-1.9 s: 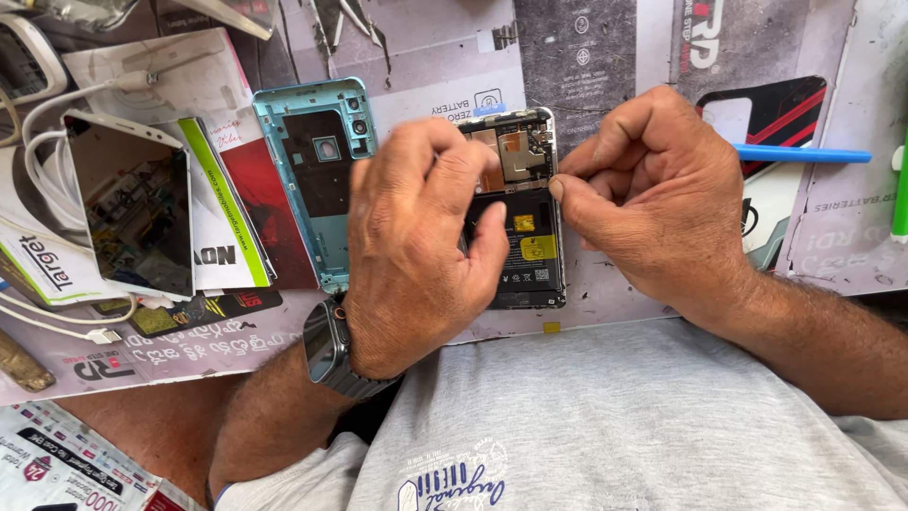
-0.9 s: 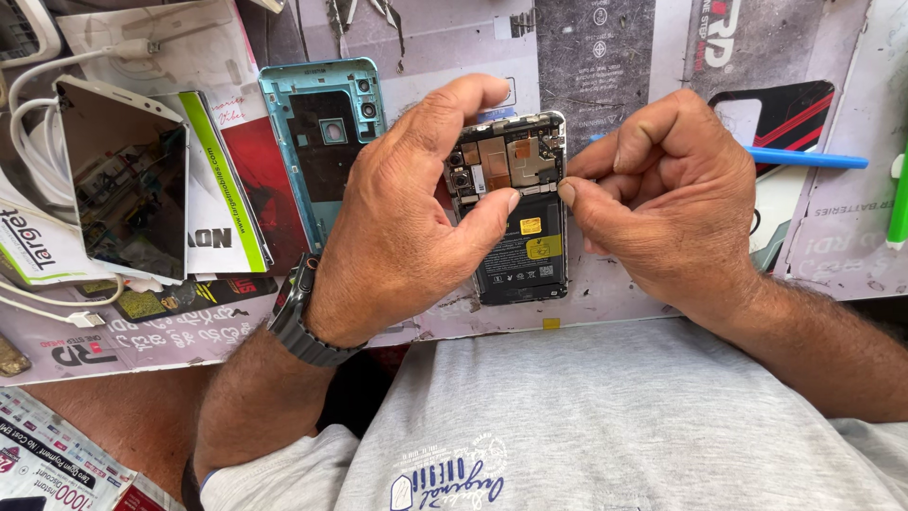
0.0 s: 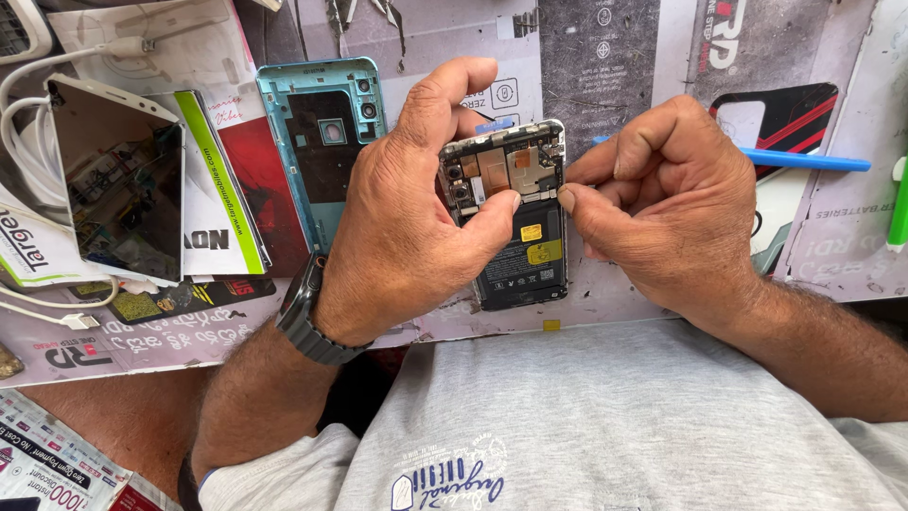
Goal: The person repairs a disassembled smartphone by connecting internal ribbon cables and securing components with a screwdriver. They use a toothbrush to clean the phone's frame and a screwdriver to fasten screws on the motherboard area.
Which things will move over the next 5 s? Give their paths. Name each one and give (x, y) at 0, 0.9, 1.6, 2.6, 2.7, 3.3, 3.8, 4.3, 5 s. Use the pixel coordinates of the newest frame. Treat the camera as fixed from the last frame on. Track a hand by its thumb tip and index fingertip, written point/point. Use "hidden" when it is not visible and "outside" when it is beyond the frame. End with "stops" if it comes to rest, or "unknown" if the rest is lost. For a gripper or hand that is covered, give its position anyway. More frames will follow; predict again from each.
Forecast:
opened smartphone with exposed battery: (512, 217) (515, 221) (522, 225) (518, 232) (519, 231) (522, 230) (525, 238) (534, 253) (543, 227)
left hand: (504, 201)/(477, 73) (509, 207)/(488, 72) (511, 207)/(530, 118) (517, 213)/(527, 103) (515, 212)/(525, 103) (510, 191)/(533, 104) (528, 205)/(544, 101) (536, 209)/(563, 127) (554, 182)/(596, 102)
right hand: (579, 188)/(622, 162) (574, 195)/(620, 167) (563, 198)/(611, 170) (577, 207)/(603, 173) (575, 206)/(601, 172) (566, 200)/(609, 164) (562, 199)/(607, 170) (568, 208)/(599, 202) outside

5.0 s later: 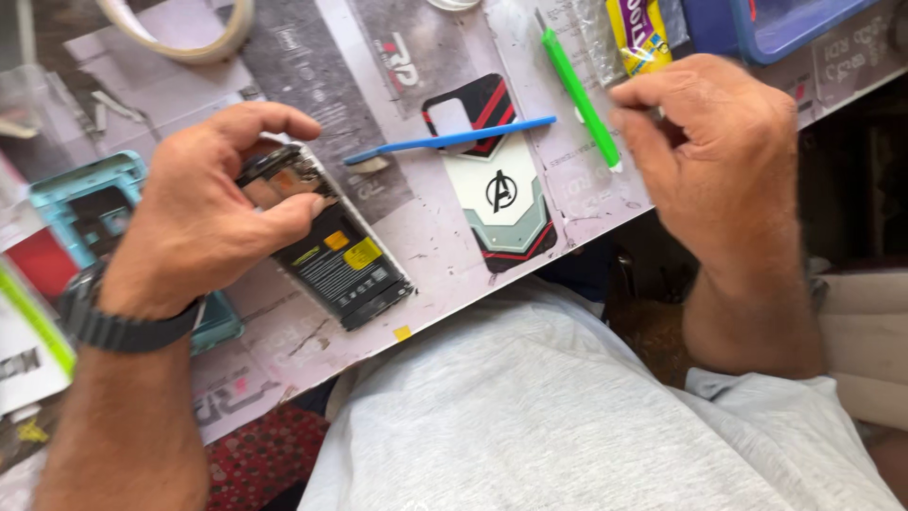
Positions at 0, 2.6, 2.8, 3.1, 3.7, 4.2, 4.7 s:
opened smartphone with exposed battery: (326, 238) hidden (8, 356) (15, 340) (42, 318) (90, 309) (113, 316)
teal phone back cover: (106, 227) (176, 251) (207, 278) (217, 249) (204, 211) (177, 226) (177, 226)
right hand: (612, 113)/(624, 96) (303, 285)/(283, 287) (313, 281)/(318, 284) (328, 257)/(331, 256) (312, 236)/(322, 233) (356, 190)/(330, 201) (577, 116)/(580, 89)

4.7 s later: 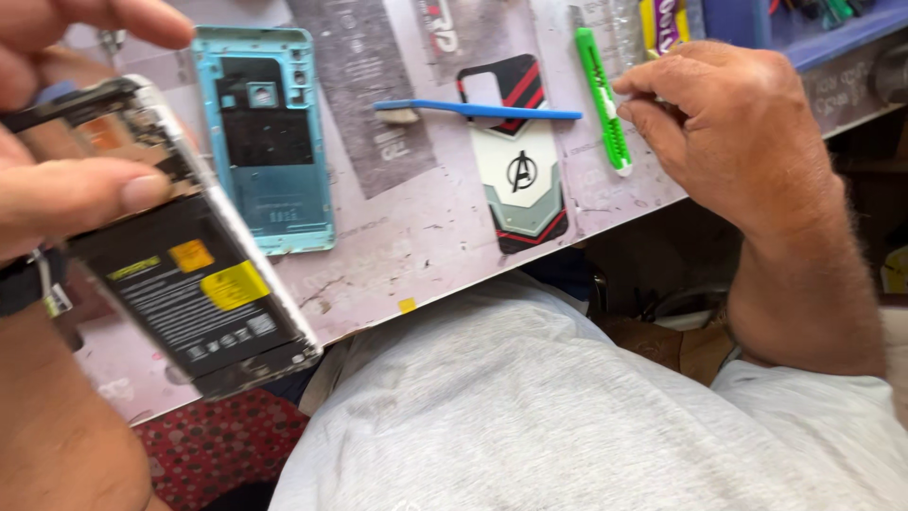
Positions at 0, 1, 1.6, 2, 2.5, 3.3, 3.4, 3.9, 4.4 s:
opened smartphone with exposed battery: (170, 244) (245, 239) (44, 180) outside (311, 83) (154, 238) (144, 240) (144, 230) (151, 235)
lime green precision screwdriver: hidden hidden hidden hidden hidden (300, 165) (266, 150) (255, 142) (361, 119)
left hand: (154, 180)/(181, 38) (240, 184)/(262, 65) (85, 176)/(85, 95) (6, 109)/(43, 87) (305, 26)/outside (147, 176)/(79, 177) (138, 174)/(70, 180) (136, 163)/(69, 170) (130, 162)/(138, 95)
right hand: (621, 102)/(626, 75) (410, 174)/(429, 150) outside outside (753, 33)/(754, 16) (327, 171)/(307, 116) (291, 156)/(271, 91) (278, 147)/(258, 92) (382, 112)/(394, 38)

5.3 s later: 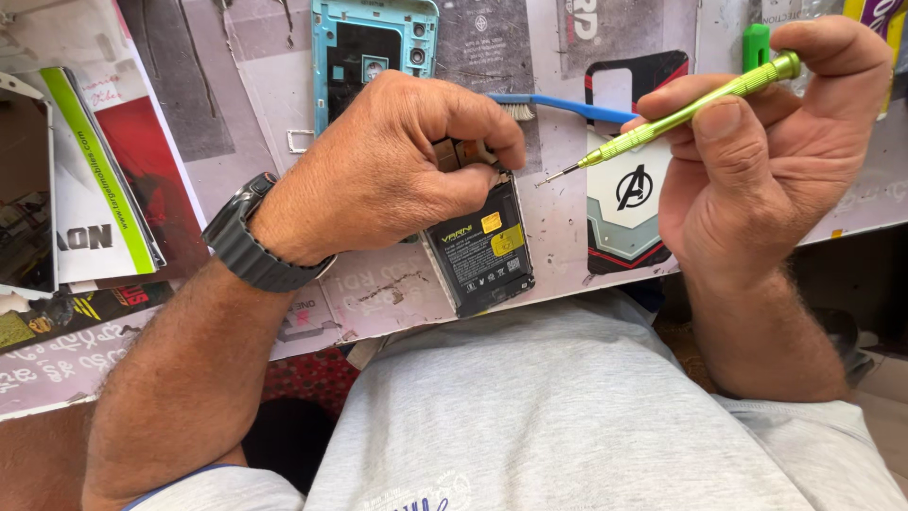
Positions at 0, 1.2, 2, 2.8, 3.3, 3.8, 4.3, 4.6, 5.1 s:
opened smartphone with exposed battery: (471, 224) (468, 233) (467, 230) (472, 227) (474, 226) (466, 232) (451, 227) stops
lime green precision screwdriver: (672, 119) (625, 112) (620, 117) (644, 159) (640, 171) (670, 191) (615, 220) (605, 214) (596, 206)
left hand: (487, 181)/(521, 166) (505, 195)/(518, 174) (505, 196)/(516, 180) (506, 194)/(510, 177) (504, 195)/(505, 175) (471, 183)/(502, 171) (462, 180)/(505, 134) (469, 180)/(500, 130) (466, 178)/(499, 128)
right hand: (725, 99)/(784, 43) (675, 91)/(705, 50) (676, 97)/(709, 46) (675, 168)/(771, 125) (665, 180)/(774, 140) (689, 210)/(807, 146) (684, 256)/(626, 202) (607, 220)/(701, 204) (598, 213)/(691, 182)

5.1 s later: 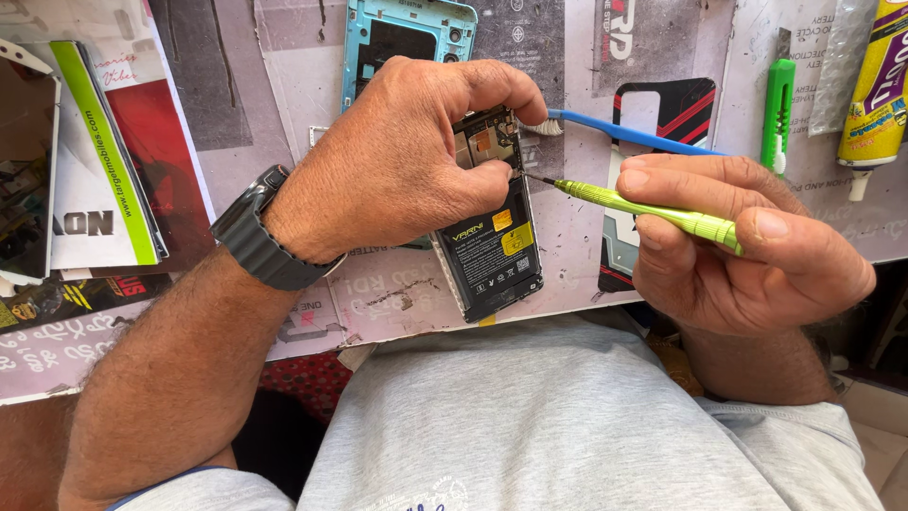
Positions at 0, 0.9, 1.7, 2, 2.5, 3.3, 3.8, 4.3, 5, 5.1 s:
opened smartphone with exposed battery: (482, 217) (482, 220) (482, 224) (484, 224) (484, 225) (492, 225) (488, 225) (489, 227) (325, 257) (369, 272)
lime green precision screwdriver: (641, 209) (637, 209) (603, 219) (605, 228) (614, 233) (621, 225) (604, 216) (617, 222) (453, 194) (497, 189)
left hand: (500, 167)/(539, 116) (500, 169)/(539, 114) (501, 173)/(539, 127) (502, 172)/(541, 126) (504, 174)/(543, 129) (510, 173)/(544, 126) (510, 173)/(547, 125) (510, 173)/(543, 126) (319, 164)/(337, 37) (368, 187)/(404, 70)
right hand: (639, 216)/(755, 194) (636, 216)/(748, 196) (601, 261)/(672, 230) (593, 264)/(645, 250) (609, 248)/(643, 241) (613, 248)/(641, 236) (593, 256)/(638, 231) (606, 228)/(645, 224) (467, 209)/(459, 146) (493, 190)/(496, 135)

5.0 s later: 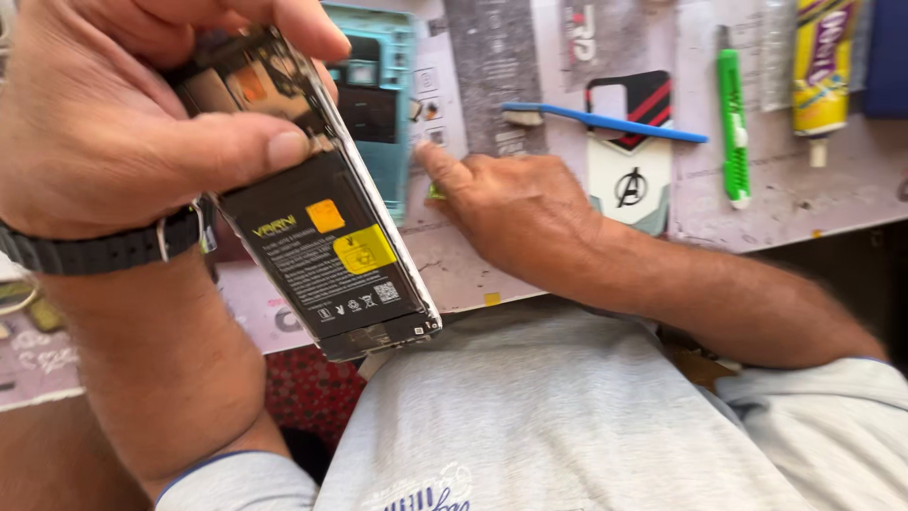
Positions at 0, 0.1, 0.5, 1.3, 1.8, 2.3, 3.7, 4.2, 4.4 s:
opened smartphone with exposed battery: (312, 202) (347, 214) (483, 185) (482, 171) (485, 174) (490, 175) stops
lime green precision screwdriver: (437, 190) (470, 177) (657, 79) (639, 130) (597, 135) (592, 134) hidden (534, 136) (538, 132)
blue toothbrush: (604, 122) (604, 122) (617, 75) (607, 72) stops
left hand: (305, 134)/(312, 43) (343, 151)/(360, 62) (501, 143)/(524, 82) (493, 123)/(510, 77) (476, 133)/(489, 126) (468, 158)/(488, 142) (477, 226)/(497, 144) stops
right hand: (451, 203)/(438, 148) (468, 180)/(463, 131) (661, 91)/(666, 86) (609, 139)/(646, 111) (571, 148)/(612, 90) (579, 151)/(615, 89) (565, 154)/(542, 150) (549, 145)/(548, 126) (549, 143)/(565, 112)

